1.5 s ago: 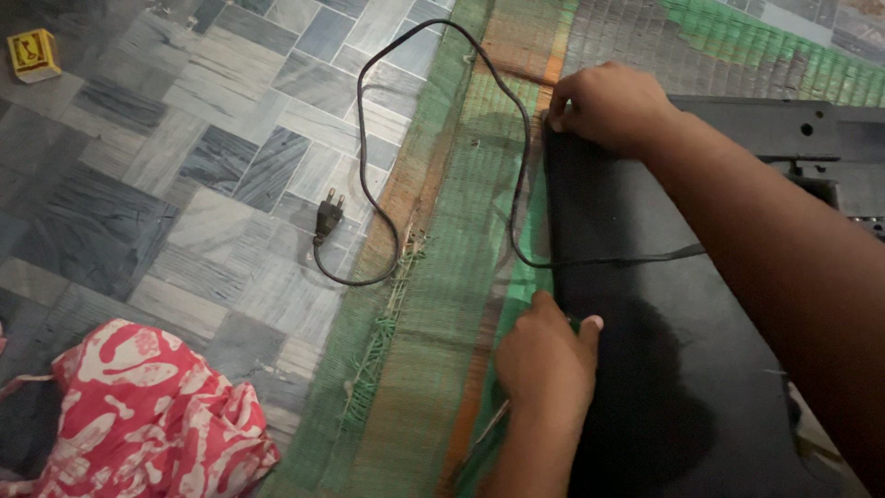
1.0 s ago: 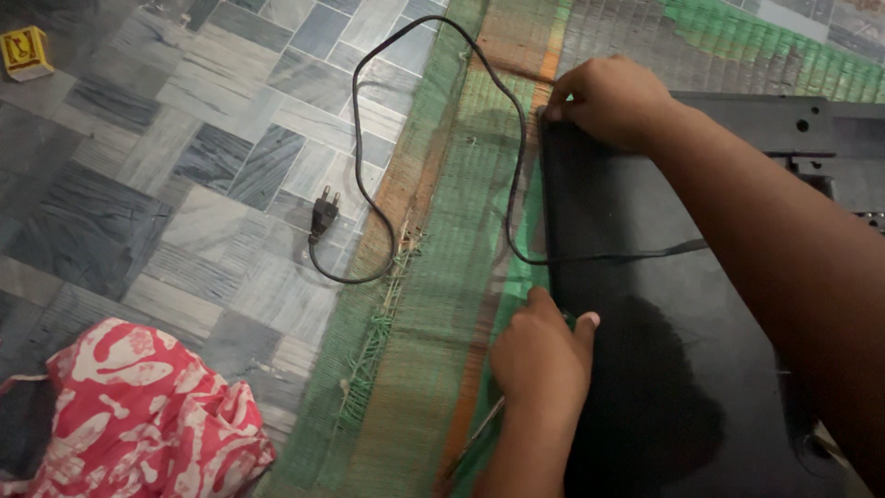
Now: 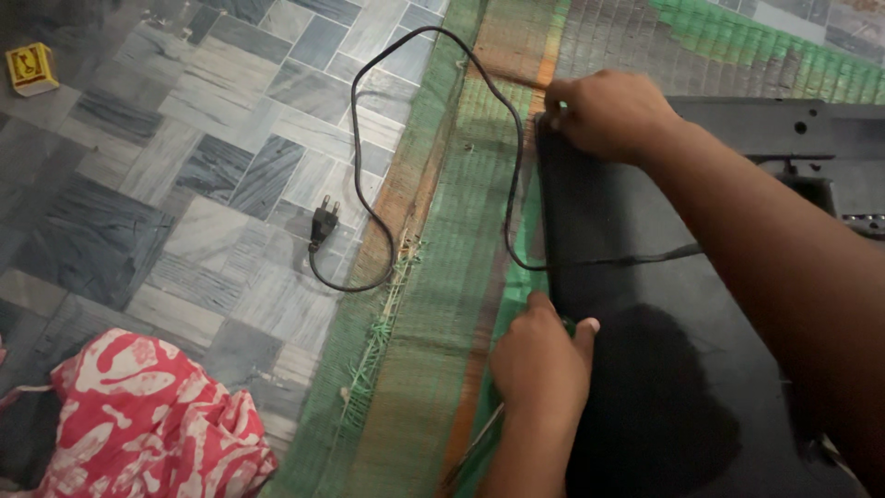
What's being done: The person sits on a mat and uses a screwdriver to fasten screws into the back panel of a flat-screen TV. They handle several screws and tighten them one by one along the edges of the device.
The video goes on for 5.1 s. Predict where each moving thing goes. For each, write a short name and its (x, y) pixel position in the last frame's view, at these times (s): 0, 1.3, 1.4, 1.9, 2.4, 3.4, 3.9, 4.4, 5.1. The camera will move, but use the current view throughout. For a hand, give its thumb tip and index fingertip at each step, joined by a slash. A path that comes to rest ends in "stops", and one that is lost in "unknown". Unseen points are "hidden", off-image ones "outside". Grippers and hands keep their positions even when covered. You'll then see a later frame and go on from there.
green-handled screwdriver: (496, 415) (561, 341) (562, 341) (568, 342) (568, 341) (570, 338) (570, 339) (568, 337) (536, 302)
left hand: (590, 329)/(547, 321) (578, 329)/(528, 309) (578, 330)/(528, 311) (584, 330)/(532, 309) (584, 330)/(533, 307) (588, 327)/(532, 302) (589, 329)/(530, 304) (589, 323)/(533, 295) (570, 286)/(534, 296)
right hand: (563, 120)/(556, 109) (553, 146)/(555, 137) (550, 147)/(554, 138) (543, 143)/(540, 144) (547, 142)/(546, 140) (547, 145)/(547, 134) (553, 150)/(546, 136) (545, 120)/(548, 121) (569, 163)/(554, 180)

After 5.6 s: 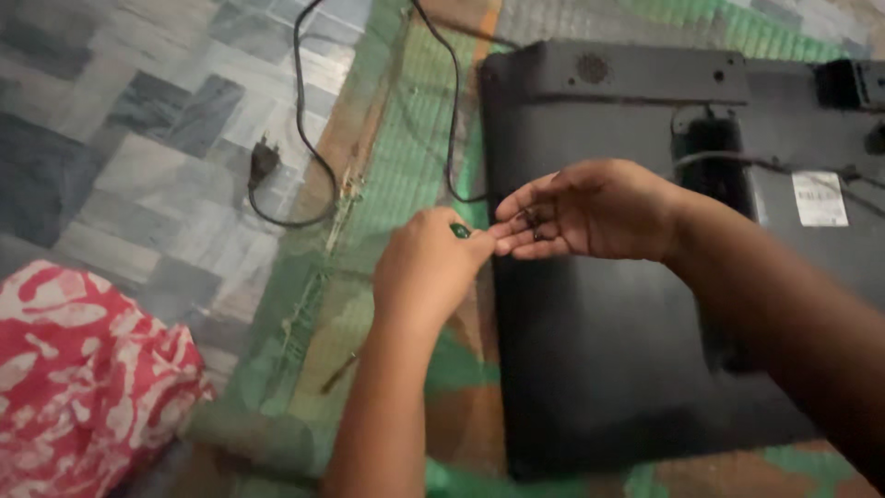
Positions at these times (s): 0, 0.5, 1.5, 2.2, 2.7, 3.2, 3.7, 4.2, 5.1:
green-handled screwdriver: (394, 304) (375, 305) (377, 304) (381, 305) (395, 313) (390, 307) stops
handful of small dark screws: (532, 221) (552, 325) hidden hidden hidden hidden hidden hidden hidden
left hand: (488, 238)/(462, 238) (492, 265)/(461, 237) (476, 288)/(457, 286) (475, 291)/(454, 293) (490, 299)/(465, 291) (482, 289)/(462, 270) (483, 290)/(460, 277) (482, 288)/(458, 282) (481, 282)/(459, 288)
right hand: (540, 186)/(503, 217) (558, 314)/(540, 317) (521, 414)/(523, 418) (519, 415)/(513, 412) (518, 420)/(504, 413) (512, 404)/(502, 401) (513, 399)/(513, 399) (513, 400)/(512, 391) (507, 408)/(520, 394)

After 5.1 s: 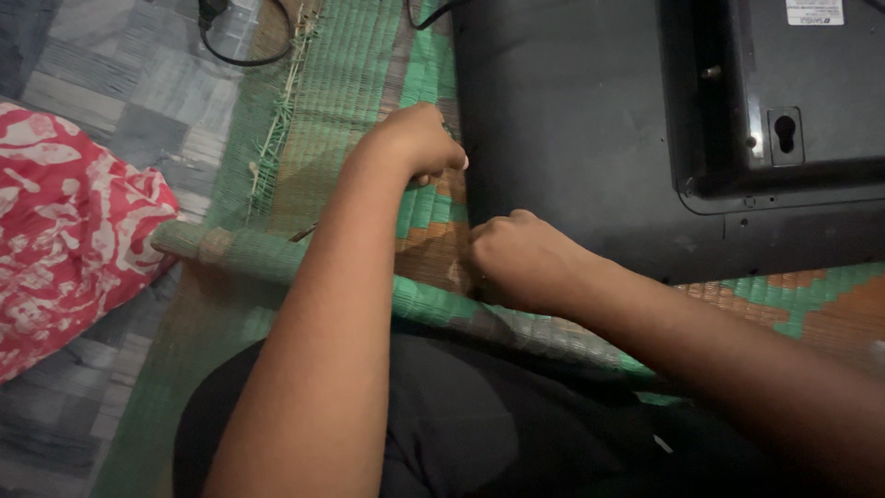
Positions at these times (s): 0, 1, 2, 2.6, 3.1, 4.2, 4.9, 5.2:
right hand: (483, 285)/(495, 271) (472, 286)/(477, 285) (470, 280)/(480, 275) (472, 287)/(483, 276) (479, 281)/(483, 273) (472, 289)/(480, 289) (485, 290)/(485, 291) (485, 280)/(482, 275)

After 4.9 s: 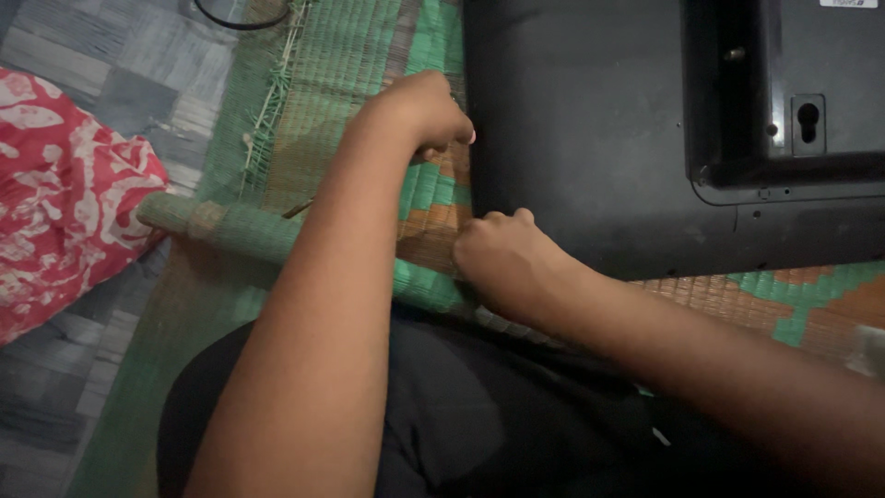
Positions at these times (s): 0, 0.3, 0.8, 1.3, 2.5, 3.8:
green-handled screwdriver: (366, 160) (365, 157) (365, 158) (368, 156) (373, 154) (649, 164)
left hand: (464, 137)/(438, 139) (467, 136)/(441, 137) (464, 136)/(439, 137) (464, 137)/(440, 141) (472, 125)/(447, 98) (706, 185)/(676, 168)
right hand: (488, 271)/(488, 272) (488, 261)/(485, 256) (474, 269)/(485, 260) (497, 251)/(495, 250) (474, 214)/(475, 233) (756, 231)/(730, 241)

